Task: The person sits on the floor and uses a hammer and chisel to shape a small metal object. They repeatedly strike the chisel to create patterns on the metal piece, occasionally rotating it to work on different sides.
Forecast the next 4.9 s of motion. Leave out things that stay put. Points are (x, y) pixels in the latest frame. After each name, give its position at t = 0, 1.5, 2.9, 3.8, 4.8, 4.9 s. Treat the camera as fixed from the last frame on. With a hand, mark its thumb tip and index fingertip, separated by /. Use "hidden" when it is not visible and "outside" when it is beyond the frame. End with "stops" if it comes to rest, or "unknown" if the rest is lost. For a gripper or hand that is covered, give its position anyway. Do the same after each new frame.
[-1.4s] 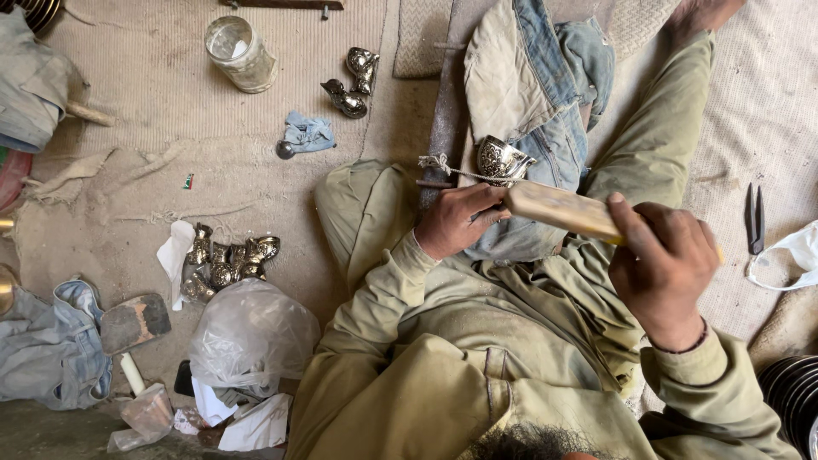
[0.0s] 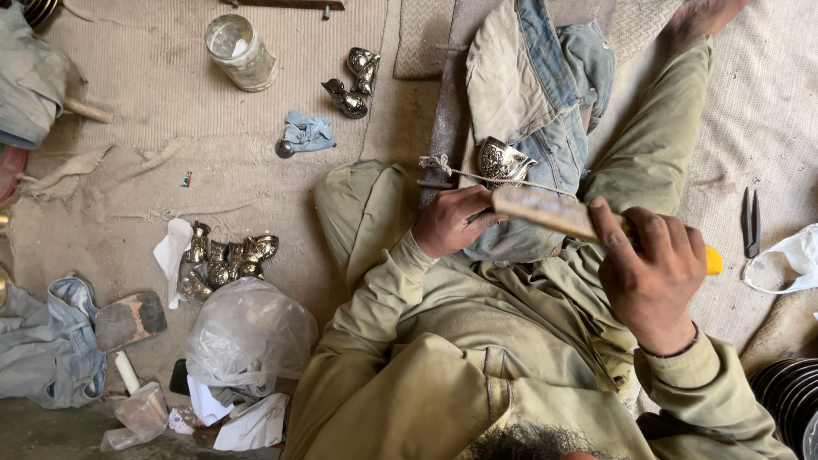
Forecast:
wooden mallet with yellow handle: (603, 229) (585, 220) (601, 221) (599, 222) (586, 227) (592, 224)
right hand: (621, 238)/(604, 202) (612, 235)/(594, 195) (628, 235)/(589, 194) (618, 234)/(584, 196) stops

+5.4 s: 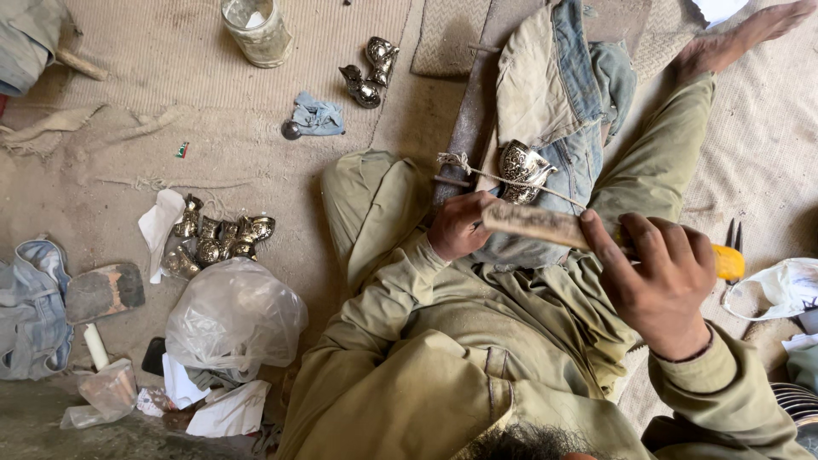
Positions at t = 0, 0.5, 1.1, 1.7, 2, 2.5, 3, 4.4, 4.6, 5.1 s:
wooden mallet with yellow handle: (607, 235) (613, 237) (615, 206) (608, 199) (612, 201) (613, 207) (612, 199) (609, 216) (608, 216) (607, 223)
small steel chisel: (478, 224) (481, 220) (492, 195) (504, 191) (503, 192) (494, 195) (502, 192) (486, 202) (484, 204) (480, 209)
left hand: (498, 220)/(503, 207) (501, 217)/(503, 207) (507, 206)/(508, 185) (511, 208)/(508, 188) (515, 211)/(506, 196) (511, 209)/(506, 195) (512, 209)/(507, 192) (510, 212)/(508, 185) (508, 212)/(508, 188) (505, 214)/(507, 192)
right hand: (606, 246)/(589, 210) (611, 247)/(594, 216) (630, 220)/(614, 180) (630, 210)/(609, 176) (636, 212)/(618, 176) (634, 221)/(605, 180) (631, 210)/(609, 176) (629, 235)/(601, 192) (626, 228)/(597, 186) (624, 231)/(594, 195)

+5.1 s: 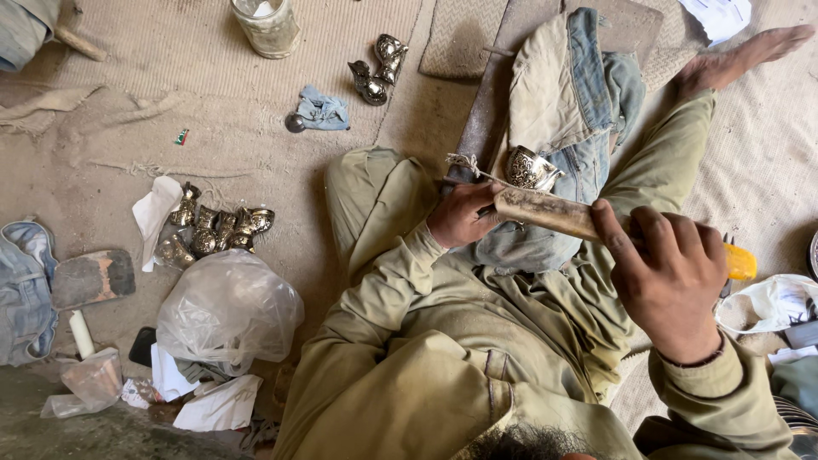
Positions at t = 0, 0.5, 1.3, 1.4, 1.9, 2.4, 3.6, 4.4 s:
wooden mallet with yellow handle: (619, 229) (611, 235) (618, 220) (618, 220) (614, 220) (625, 210) (613, 221) (559, 245)
small steel chisel: (487, 210) (488, 212) (503, 183) (503, 182) (499, 195) (511, 189) (504, 191) (518, 162)
engraved shiny metal piece: (530, 172) (530, 172) (530, 172) (530, 172) (530, 172) (530, 172) (530, 172) (541, 196)
left hand: (512, 216)/(515, 194) (511, 217)/(514, 200) (515, 205)/(521, 177) (514, 202)/(520, 175) (515, 211)/(514, 194) (515, 210)/(520, 186) (512, 208)/(517, 181) (519, 183)/(525, 154)
right hand: (634, 238)/(607, 200) (626, 245)/(606, 209) (649, 238)/(636, 196) (646, 237)/(635, 191) (637, 229)/(620, 197) (637, 228)/(628, 189) (633, 239)/(624, 200) (536, 253)/(542, 224)

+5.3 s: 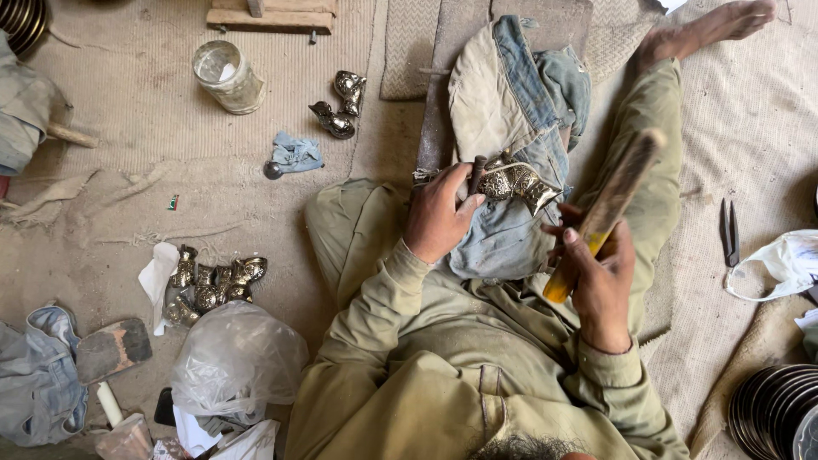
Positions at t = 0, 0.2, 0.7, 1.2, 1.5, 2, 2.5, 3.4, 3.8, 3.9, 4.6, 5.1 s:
wooden mallet with yellow handle: (603, 215) (585, 190) (519, 202) (519, 242) (539, 242) (568, 228) (583, 227) (592, 233) (539, 203) (508, 186) (540, 140) (532, 123)
small steel chisel: (476, 176) (481, 179) (466, 173) (463, 187) (474, 192) (497, 206) (497, 211) (495, 215) (461, 229) (467, 234) (469, 179) (446, 137)
engraved shiny metal piece: (519, 184) (517, 185) (487, 199) (481, 205) (486, 206) (486, 197) (486, 197) (486, 197) (486, 197) (486, 197) (488, 189) (491, 174)
knotted white cord: (509, 166) (509, 166) (509, 166) (509, 166) (509, 166) (509, 166) (509, 166) (509, 166) (509, 166) (509, 166) (489, 153) (511, 141)
left hand: (482, 197)/(471, 165) (488, 197)/(479, 165) (469, 183)/(475, 155) (468, 194)/(471, 173) (484, 215)/(486, 192) (493, 227)/(511, 190) (495, 233)/(513, 198) (495, 233)/(506, 201) (478, 245)/(461, 221) (493, 248)/(465, 220) (462, 213)/(475, 181) (466, 170)/(458, 123)
right hand: (568, 225)/(582, 199) (546, 202)/(568, 185) (484, 223)/(521, 202) (486, 254)/(508, 234) (507, 260)/(526, 243) (566, 268)/(579, 220) (593, 246)/(614, 204) (594, 248)/(616, 215) (533, 232)/(548, 212) (519, 219)/(532, 198) (538, 168)/(555, 153) (531, 157)/(548, 144)

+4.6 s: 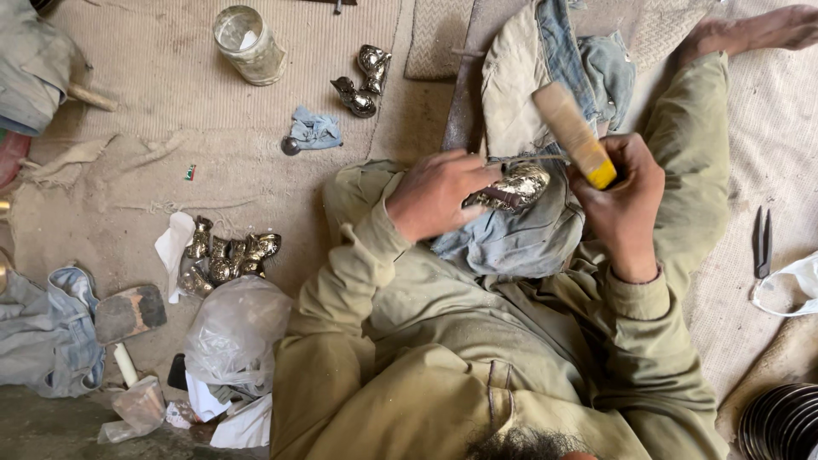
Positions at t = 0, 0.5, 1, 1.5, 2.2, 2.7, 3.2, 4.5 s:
wooden mallet with yellow handle: (575, 135) (567, 115) (559, 130) (567, 82) (574, 163) (585, 153) (778, 142) (631, 99)
small steel chisel: (492, 171) (472, 124) (462, 134) (450, 103) (485, 130) (458, 118) (474, 122) (519, 123)
engraved shiny metal piece: (513, 187) (518, 169) (520, 167) (520, 167) (522, 175) (514, 173) (524, 178) (524, 178)
knotted white cord: (521, 157) (544, 141) (541, 155) (503, 105) (519, 164) (508, 163) (531, 167) (531, 167)
left hand: (482, 208)/(498, 175) (490, 161)/(487, 110) (476, 144)/(471, 141) (466, 117)/(468, 121) (502, 141)/(485, 142) (480, 134)/(470, 133) (485, 138)/(480, 116) (527, 146)/(522, 104)
right hand: (570, 166)/(591, 152) (562, 152)/(583, 139) (554, 166)/(575, 151) (550, 115)/(573, 104) (548, 196)/(566, 170) (543, 192)/(564, 179) (697, 189)/(725, 168) (648, 106)/(652, 77)

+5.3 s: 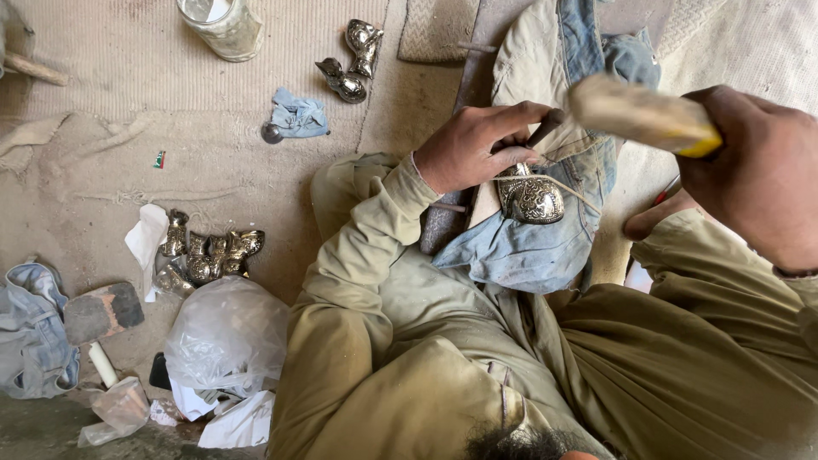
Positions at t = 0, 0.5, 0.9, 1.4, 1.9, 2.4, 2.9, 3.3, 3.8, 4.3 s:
wooden mallet with yellow handle: (665, 124) (675, 113) (687, 109) (663, 123) (664, 114) (656, 111) (667, 109) (638, 127) (646, 125) (649, 129)
small steel chisel: (538, 133) (538, 132) (538, 134) (539, 133) (541, 131) (544, 125) (504, 133) (514, 142) stops
left hand: (535, 161)/(553, 113) (533, 158)/(552, 106) (534, 160)/(554, 112) (531, 160)/(557, 113) (535, 160)/(561, 115) (538, 149)/(560, 98) (514, 154)/(518, 119) (518, 165)/(525, 126) stops
right hand: (664, 138)/(679, 105) (678, 133)/(691, 114) (672, 129)/(688, 115) (686, 131)/(697, 122) (697, 125)/(703, 110) (674, 128)/(692, 109) (678, 131)/(690, 102) (657, 129)/(657, 105) (668, 126)/(669, 113) (674, 122)/(679, 115)

